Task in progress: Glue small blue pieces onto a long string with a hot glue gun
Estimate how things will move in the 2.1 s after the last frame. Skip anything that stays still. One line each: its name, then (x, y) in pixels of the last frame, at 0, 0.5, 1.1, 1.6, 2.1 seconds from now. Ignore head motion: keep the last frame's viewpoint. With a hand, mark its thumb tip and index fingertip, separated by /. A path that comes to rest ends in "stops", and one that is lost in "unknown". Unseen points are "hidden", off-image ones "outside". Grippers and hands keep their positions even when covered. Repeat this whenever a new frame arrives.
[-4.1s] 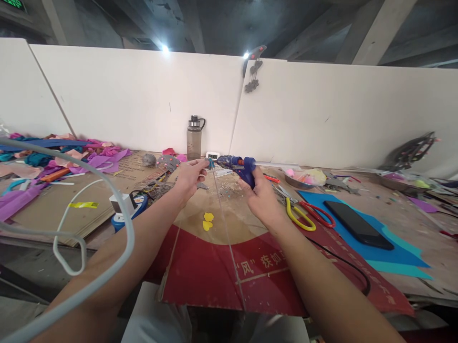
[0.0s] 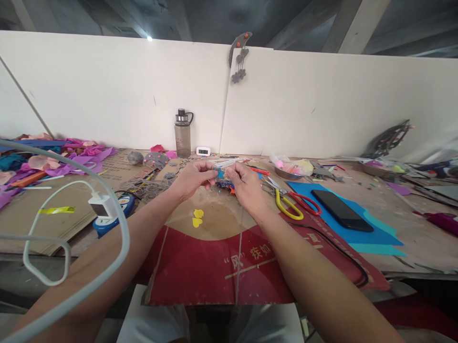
left hand: (221, 173)/(217, 175) (223, 178)/(222, 173) (225, 180)/(223, 177) (230, 177)/(225, 173) (226, 173)/(223, 177)

